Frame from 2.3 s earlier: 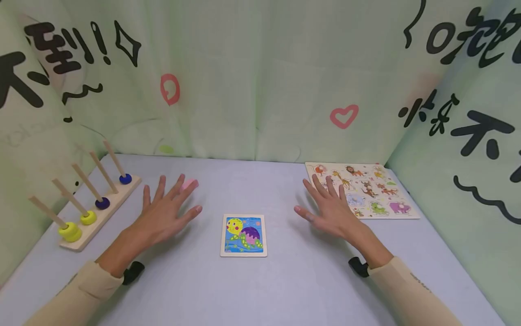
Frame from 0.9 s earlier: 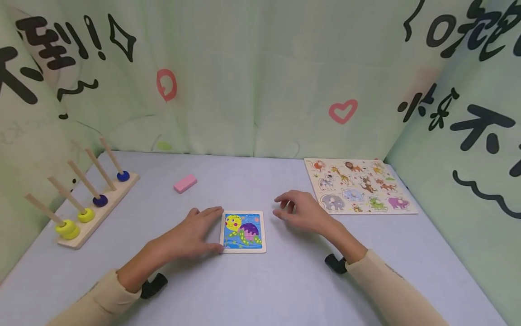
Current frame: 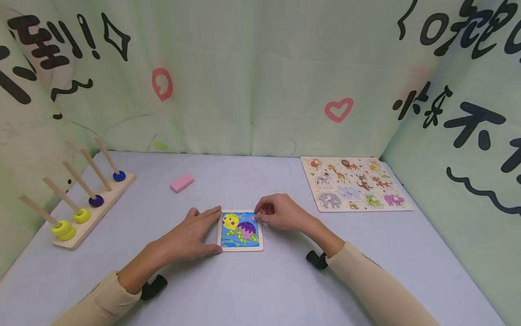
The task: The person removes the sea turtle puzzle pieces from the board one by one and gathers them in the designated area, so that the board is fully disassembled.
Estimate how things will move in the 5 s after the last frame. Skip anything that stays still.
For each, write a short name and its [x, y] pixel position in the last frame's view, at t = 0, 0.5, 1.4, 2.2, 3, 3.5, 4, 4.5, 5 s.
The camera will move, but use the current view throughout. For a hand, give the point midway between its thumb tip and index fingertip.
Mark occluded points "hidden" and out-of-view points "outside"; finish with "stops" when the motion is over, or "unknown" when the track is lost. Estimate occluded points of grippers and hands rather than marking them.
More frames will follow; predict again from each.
blue jigsaw piece with pink spot: [252, 217] [252, 217] [252, 217] [252, 217] [251, 216] [251, 216] [251, 215] [252, 215] [274, 212]
left hand: [230, 230] [232, 230] [240, 235] stops
right hand: [263, 216] [263, 216] [262, 216] [262, 216] [263, 215] [263, 214] [262, 212] [263, 210] [285, 208]

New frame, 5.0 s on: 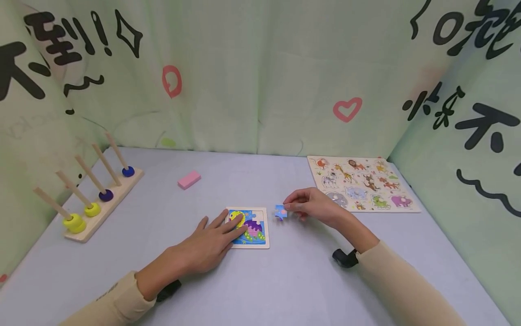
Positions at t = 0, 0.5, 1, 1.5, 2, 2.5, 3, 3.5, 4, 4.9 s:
blue jigsaw piece with pink spot: [281, 211] [300, 220] [308, 224] [310, 225] [313, 224] [316, 223] stops
right hand: [291, 207] [309, 215] [317, 218] [318, 220] [321, 219] [324, 217] [324, 217] [323, 216] [310, 210] [267, 214]

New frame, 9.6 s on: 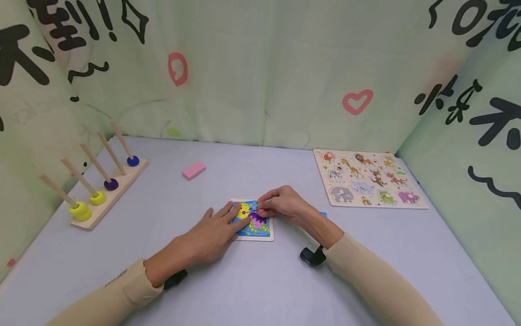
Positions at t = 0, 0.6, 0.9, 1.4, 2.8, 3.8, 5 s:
blue jigsaw piece with yellow tabs: [252, 206] [251, 206] [251, 207] [251, 207] [251, 206] [252, 205] [281, 202]
right hand: [265, 203] [265, 203] [265, 203] [265, 203] [265, 202] [266, 202] [296, 200]

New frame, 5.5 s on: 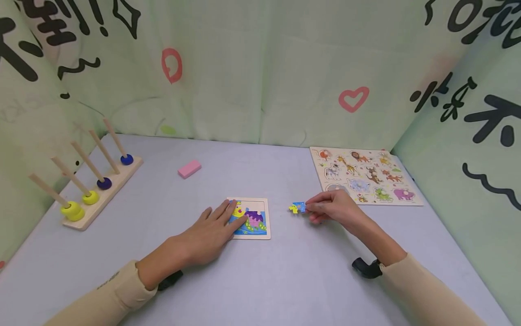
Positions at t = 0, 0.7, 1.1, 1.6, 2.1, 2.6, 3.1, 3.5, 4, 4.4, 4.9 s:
right hand: [312, 205] [315, 210] [316, 212] [316, 212] [307, 208] [279, 205] [254, 206] [248, 207] stops

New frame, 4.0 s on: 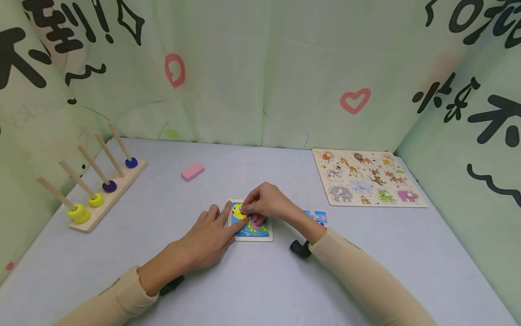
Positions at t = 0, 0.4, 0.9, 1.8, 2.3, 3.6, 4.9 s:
jigsaw piece with yellow turtle head: [238, 208] [238, 208] [238, 208] [238, 207] [256, 199] [287, 213] [288, 214]
right hand: [249, 211] [250, 211] [251, 212] [250, 209] [268, 200] [300, 213] [296, 207]

